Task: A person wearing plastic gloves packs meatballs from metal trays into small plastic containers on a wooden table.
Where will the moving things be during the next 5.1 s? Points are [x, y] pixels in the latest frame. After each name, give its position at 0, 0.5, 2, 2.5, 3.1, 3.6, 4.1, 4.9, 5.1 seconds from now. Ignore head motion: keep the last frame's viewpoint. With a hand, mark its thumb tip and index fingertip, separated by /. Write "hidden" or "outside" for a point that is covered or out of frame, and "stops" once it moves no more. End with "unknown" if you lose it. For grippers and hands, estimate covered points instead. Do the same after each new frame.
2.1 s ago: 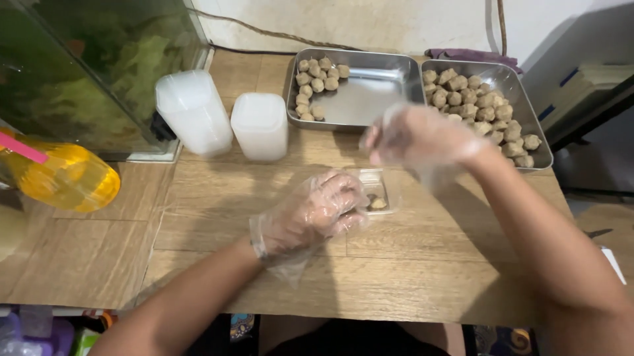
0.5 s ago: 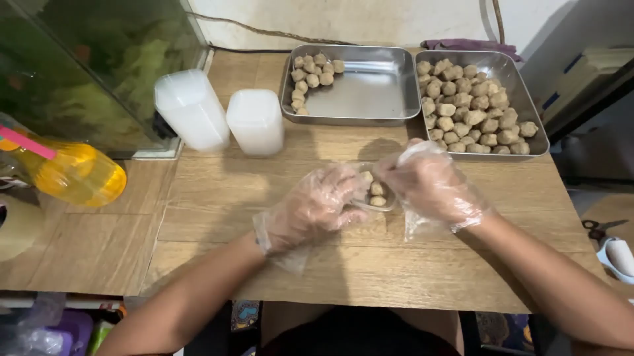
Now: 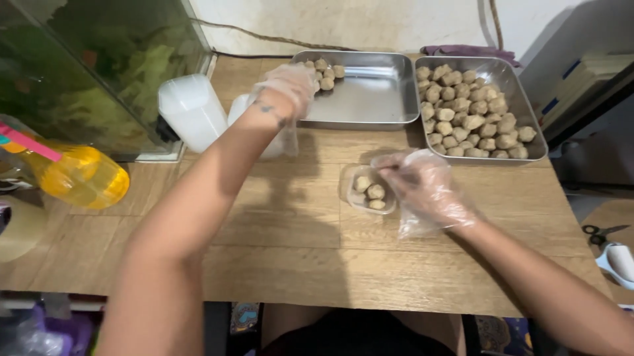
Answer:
small clear plastic container: [369, 190] [366, 190] [368, 188] [373, 194] [444, 222] hidden hidden hidden hidden
small clear plastic container: hidden hidden hidden hidden hidden hidden [181, 95] [183, 91] [184, 49]
clear plastic lid: hidden hidden [268, 99] [372, 187] [446, 216] hidden hidden hidden hidden
left hand: [299, 98]/[310, 89] [328, 130]/[340, 130] [278, 134]/[280, 92] [378, 228]/[385, 163] [431, 220]/[437, 214] [348, 207]/[362, 195] [178, 102]/[146, 129] [167, 108]/[159, 126] [183, 84]/[186, 105]
right hand: [383, 178]/[380, 176] [379, 179]/[366, 170] [378, 176]/[374, 174] [372, 176]/[376, 171] [346, 120]/[351, 119] [347, 143]/[352, 127] [422, 158]/[409, 155] [452, 165]/[422, 164] [415, 159]/[407, 151]

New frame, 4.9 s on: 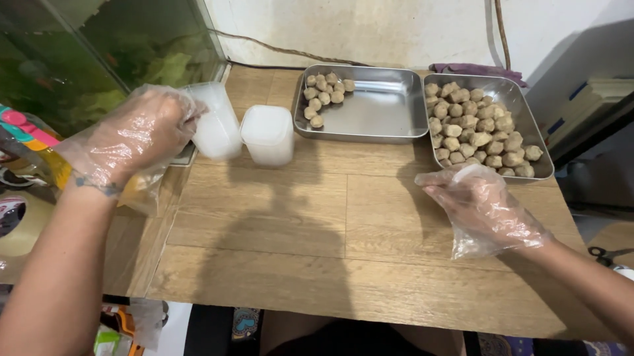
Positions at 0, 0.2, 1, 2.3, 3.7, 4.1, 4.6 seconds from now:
small clear plastic container: [203, 103] [210, 65] [385, 219] [379, 216] stops
left hand: [186, 119]/[177, 136] [207, 98]/[209, 118] [343, 104]/[345, 104] [356, 89]/[348, 85] [342, 92]/[341, 99] [358, 115]/[352, 114] [372, 162]/[369, 172]
right hand: [466, 186]/[434, 183] [428, 178]/[420, 169] [401, 195]/[399, 193] [401, 214]/[391, 197] [405, 209]/[397, 193] stops

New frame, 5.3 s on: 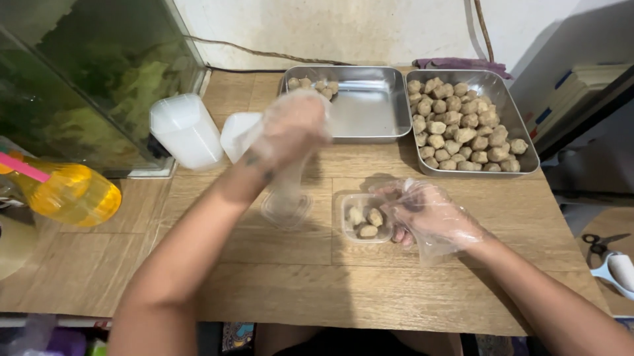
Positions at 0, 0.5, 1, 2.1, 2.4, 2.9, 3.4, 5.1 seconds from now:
clear plastic lid: [286, 207] [286, 207] hidden [326, 211] [326, 213] [365, 214] [369, 211] hidden
left hand: [316, 120]/[315, 125] [365, 220]/[348, 217] [313, 209]/[301, 197] [310, 254]/[320, 212] [329, 254]/[337, 198] [369, 254]/[380, 206] [374, 247]/[386, 210] [153, 136]/[161, 161]
right hand: [390, 211]/[383, 195] [386, 211]/[380, 194] [385, 212]/[377, 195] [388, 212]/[379, 194] [383, 207]/[375, 193] [381, 207]/[380, 190] [386, 204]/[383, 197] [387, 177]/[376, 161]

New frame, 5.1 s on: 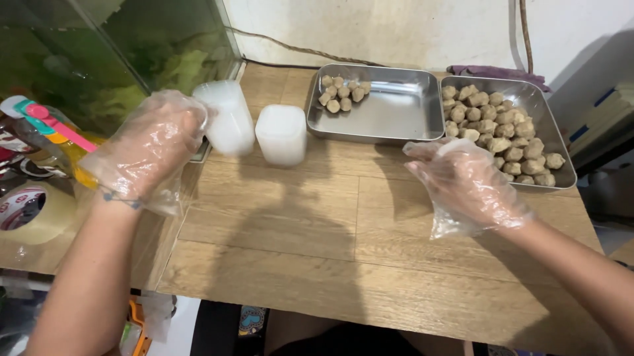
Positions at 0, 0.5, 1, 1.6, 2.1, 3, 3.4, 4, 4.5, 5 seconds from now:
small clear plastic container: [218, 101] [237, 75] [402, 205] [401, 198] [397, 198] [393, 193] [398, 192] [397, 197] [390, 197] [395, 191]
meatball: [365, 87] [365, 87] [365, 87] [365, 87] [365, 87] [365, 87] [370, 95] [378, 106] hidden hidden
left hand: [199, 117]/[202, 142] [234, 100]/[235, 102] [393, 228]/[393, 225] [385, 218]/[376, 217] [362, 240]/[390, 197] [393, 225]/[393, 199] [395, 216]/[398, 195] [394, 226]/[392, 189] [394, 220]/[384, 200] [389, 208]/[392, 152]
right hand: [417, 177]/[408, 160] [472, 173]/[436, 168] [418, 132]/[403, 122] [356, 107]/[361, 101] [416, 182]/[425, 200] [395, 166]/[395, 164] [361, 115]/[364, 100] [377, 120]/[384, 115] [385, 197]/[390, 189] [408, 188]/[411, 177]

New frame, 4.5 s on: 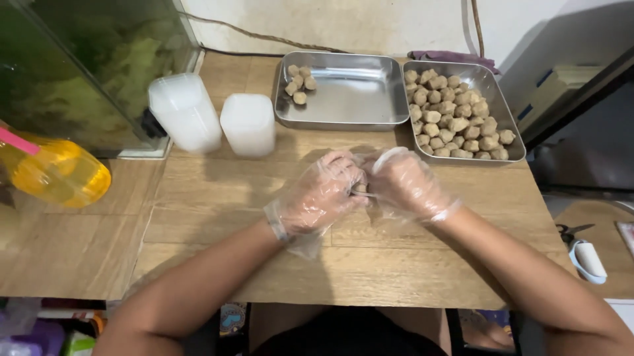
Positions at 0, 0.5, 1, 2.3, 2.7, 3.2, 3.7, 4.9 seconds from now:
small clear plastic container: [363, 181] [368, 174] [368, 174] [369, 175] [391, 185] [490, 262] hidden hidden
small clear plastic container: hidden hidden hidden hidden hidden hidden [175, 95] [219, 55]
clear plastic lid: hidden [251, 110] [251, 109] [368, 168] [391, 180] [490, 257] hidden hidden
left hand: [368, 203]/[357, 185] [363, 190]/[362, 135] [246, 156]/[249, 101] [357, 175]/[362, 139] [384, 183]/[382, 173] [400, 206]/[409, 192] [183, 100]/[172, 110] [233, 96]/[256, 96]
right hand: [357, 183]/[362, 175] [378, 172]/[381, 162] [381, 162]/[382, 149] [370, 171]/[370, 157] [369, 146]/[369, 136] [350, 90]/[350, 95] [396, 133]/[399, 117] [405, 131]/[380, 117]

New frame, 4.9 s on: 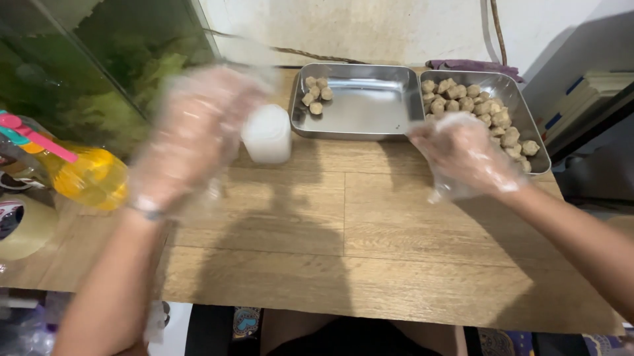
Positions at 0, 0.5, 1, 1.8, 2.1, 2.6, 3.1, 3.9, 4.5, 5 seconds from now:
small clear plastic container: [246, 67] [376, 192] [386, 190] [389, 194] [389, 191] [395, 193] stops
meatball: hidden hidden hidden hidden [314, 99] [314, 99] hidden hidden [345, 123] [373, 143]
left hand: [257, 106]/[279, 106] [378, 218]/[371, 213] [372, 213]/[371, 205] [371, 213]/[376, 199] [371, 211]/[370, 204] [379, 211]/[371, 205] [378, 214]/[373, 195] [378, 216]/[385, 208] [380, 221]/[375, 196] [377, 214]/[372, 193]
right hand: [427, 138]/[402, 124] [325, 109]/[316, 92] [352, 133]/[353, 123] [308, 111]/[310, 100] [327, 117]/[328, 111] [400, 192]/[398, 188] [312, 103]/[323, 99] [337, 139]/[326, 132] [334, 136]/[335, 127] [370, 147]/[364, 137]

